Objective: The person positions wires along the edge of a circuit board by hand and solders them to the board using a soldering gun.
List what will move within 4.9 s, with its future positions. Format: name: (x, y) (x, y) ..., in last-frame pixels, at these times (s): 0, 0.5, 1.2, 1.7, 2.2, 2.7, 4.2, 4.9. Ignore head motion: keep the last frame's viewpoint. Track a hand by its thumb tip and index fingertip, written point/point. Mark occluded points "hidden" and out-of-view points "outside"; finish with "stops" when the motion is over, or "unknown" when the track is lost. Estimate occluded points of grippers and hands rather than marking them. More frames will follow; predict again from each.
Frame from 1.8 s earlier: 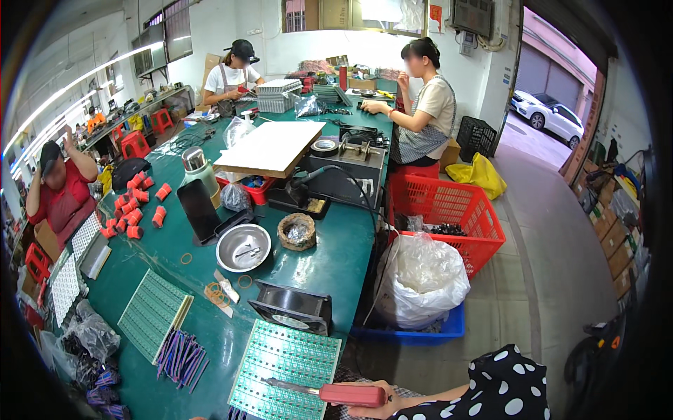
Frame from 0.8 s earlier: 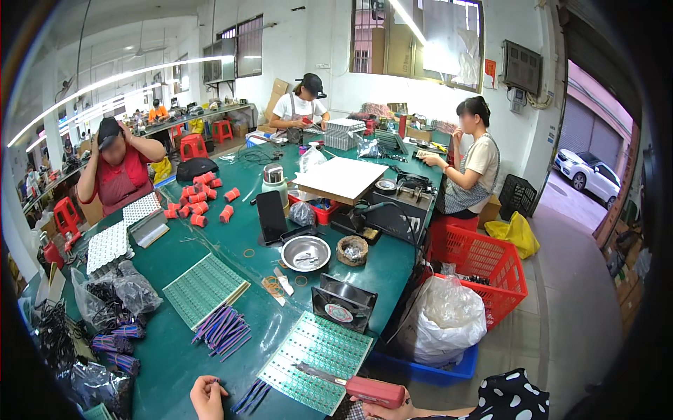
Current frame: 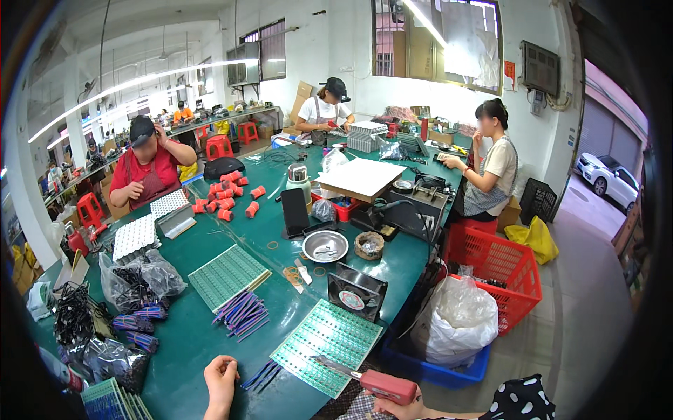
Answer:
red soldering gun: (379, 384) (374, 374) (368, 371) (373, 371) (373, 375) (369, 378) (397, 382) (393, 388)
left hand: (234, 363)/(235, 364) (229, 367)/(231, 365) (230, 369)/(232, 372) (230, 366)/(231, 367) (230, 363)/(230, 364) (229, 365)/(230, 366) (278, 380)/(280, 372) (283, 390)/(284, 375)
right hand: (376, 404)/(373, 385) (371, 392)/(368, 376) (363, 391)/(366, 371) (369, 390)/(364, 378) (368, 393)/(366, 378) (366, 398)/(365, 380) (383, 404)/(382, 386) (385, 411)/(378, 394)

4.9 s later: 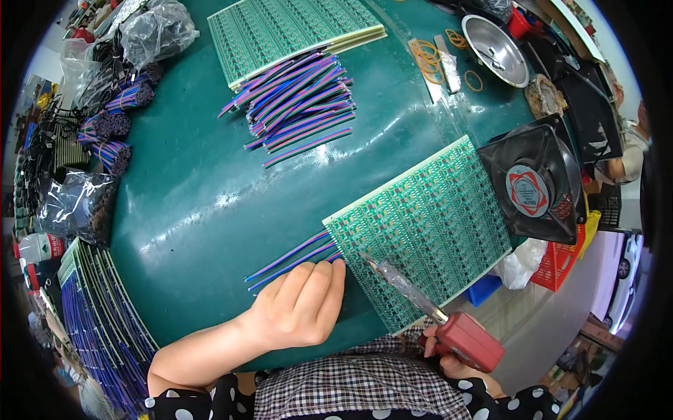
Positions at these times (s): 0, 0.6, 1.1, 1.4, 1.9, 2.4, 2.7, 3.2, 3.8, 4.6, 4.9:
red soldering gun: (454, 332) (447, 327) (441, 330) (442, 331) (443, 328) (440, 328) (463, 319) (483, 310) (459, 300) (455, 295) (454, 292)
left hand: (320, 285)/(333, 263) (322, 278)/(334, 262) (324, 278)/(335, 263) (324, 280)/(336, 263) (324, 274)/(336, 263) (322, 275)/(335, 260) (324, 281)/(333, 265) (336, 188)/(336, 176) (310, 145)/(315, 132) (234, 202)/(233, 204) (238, 204)/(237, 206)
right hand: (425, 357)/(434, 326) (418, 361)/(434, 313) (415, 359)/(433, 315) (416, 362)/(433, 318) (414, 356)/(436, 314) (415, 356)/(431, 315) (439, 351)/(445, 312) (471, 339)/(468, 307) (439, 327)/(450, 302) (438, 320)/(449, 295) (437, 319)/(445, 296)

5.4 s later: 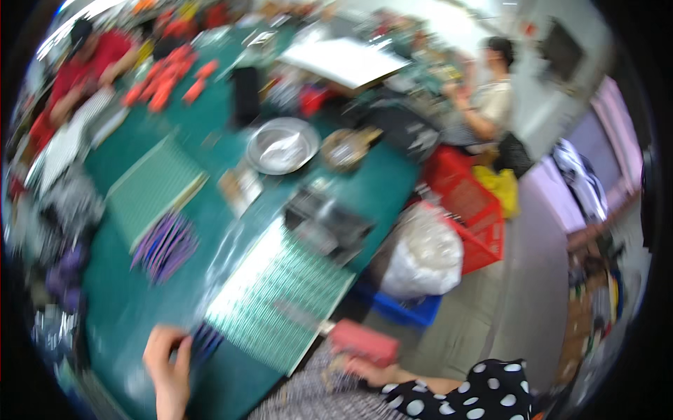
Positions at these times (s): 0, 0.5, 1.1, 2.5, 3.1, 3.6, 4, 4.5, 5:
red soldering gun: (352, 338) (362, 343) (354, 351) (351, 354) (348, 354) (350, 355) (353, 353) (351, 353) (355, 346)
left hand: (187, 343)/(183, 342) (235, 361)/(234, 345) (236, 355)/(234, 339) (238, 353)/(236, 339) (238, 355)/(234, 338) (237, 352)/(234, 338) stops
right hand: (345, 364)/(340, 343) (358, 372)/(347, 343) (346, 378)/(341, 352) (347, 378)/(341, 358) (344, 379)/(338, 353) (347, 379)/(340, 354) (349, 378)/(341, 354) (345, 377)/(340, 349) (350, 374)/(343, 346)

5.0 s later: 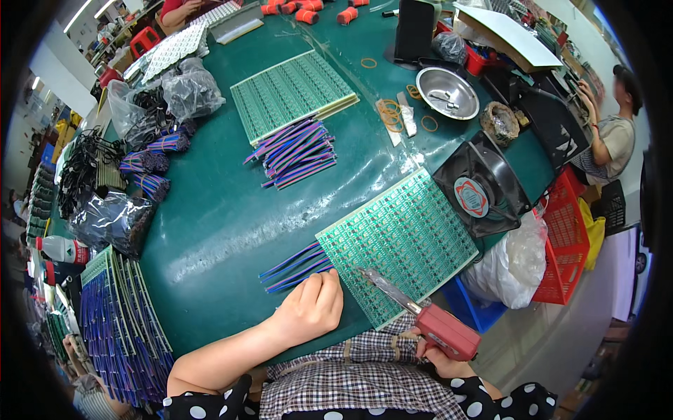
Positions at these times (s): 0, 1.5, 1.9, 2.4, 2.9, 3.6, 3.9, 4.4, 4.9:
red soldering gun: (434, 323) (544, 281) (441, 319) (428, 321) (460, 320) (583, 266) (532, 183) (566, 252) (571, 275)
left hand: (325, 284)/(329, 274) (310, 288)/(316, 275) (320, 293)/(328, 276) (323, 296)/(331, 279) (331, 288)/(339, 272) (313, 290)/(327, 270) (313, 290)/(322, 273) (316, 149)/(312, 140) (304, 143)/(302, 137)
right hand: (415, 350)/(424, 318) (505, 306)/(525, 274) (423, 345)/(426, 317) (412, 347)/(416, 322) (433, 338)/(437, 324) (564, 277)/(577, 253) (520, 199)/(528, 189) (548, 264)/(556, 251) (553, 288)/(564, 276)

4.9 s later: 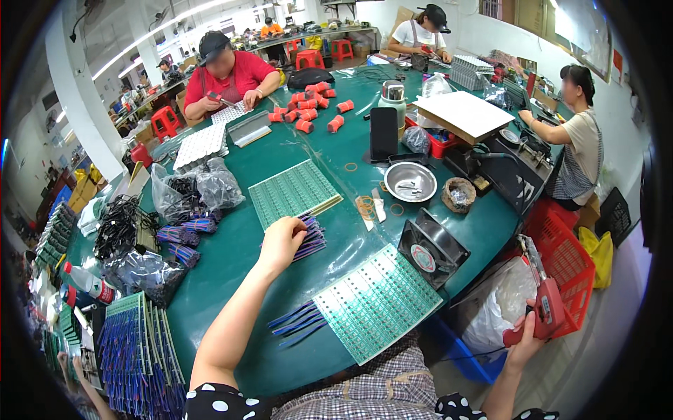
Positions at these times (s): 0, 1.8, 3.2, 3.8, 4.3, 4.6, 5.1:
red soldering gun: (547, 298) (421, 371) (422, 371) (422, 377) (421, 375) (412, 372) (420, 373)
blue and pink ribbon wire: (300, 225) (304, 342) stops
left hand: (303, 234)/(302, 229) (317, 347)/(325, 331) stops
right hand: (531, 315)/(540, 302) (404, 396)/(411, 370) (405, 394)/(411, 373) (403, 403)/(411, 379) (402, 400)/(411, 376) (397, 399)/(406, 368) (405, 396)/(413, 372)

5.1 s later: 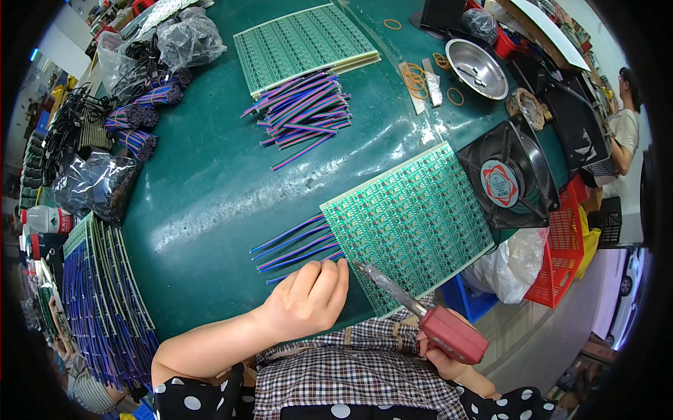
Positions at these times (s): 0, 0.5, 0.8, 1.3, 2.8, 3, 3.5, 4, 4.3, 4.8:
red soldering gun: (439, 325) (442, 326) (453, 316) (468, 313) (471, 310) (454, 319) (448, 303) (443, 305) (444, 317) (447, 331)
blue and pink ribbon wire: (301, 152) (301, 152) (301, 152) (308, 134) (267, 205) hidden hidden hidden hidden (317, 282)
left hand: (325, 283)/(340, 262) (326, 282)/(340, 264) (326, 289)/(340, 264) (311, 153)/(310, 145) (277, 210)/(276, 200) (299, 242)/(294, 239) (336, 277)/(337, 267) (328, 280)/(330, 268) (327, 285)/(340, 279) (330, 294)/(341, 275)
right hand: (418, 353)/(430, 320) (415, 354)/(428, 325) (427, 346)/(434, 314) (452, 343)/(455, 308) (452, 339)/(457, 311) (430, 343)/(439, 318) (430, 331)/(444, 304) (427, 330)/(439, 305) (422, 341)/(438, 306) (418, 355)/(428, 330)

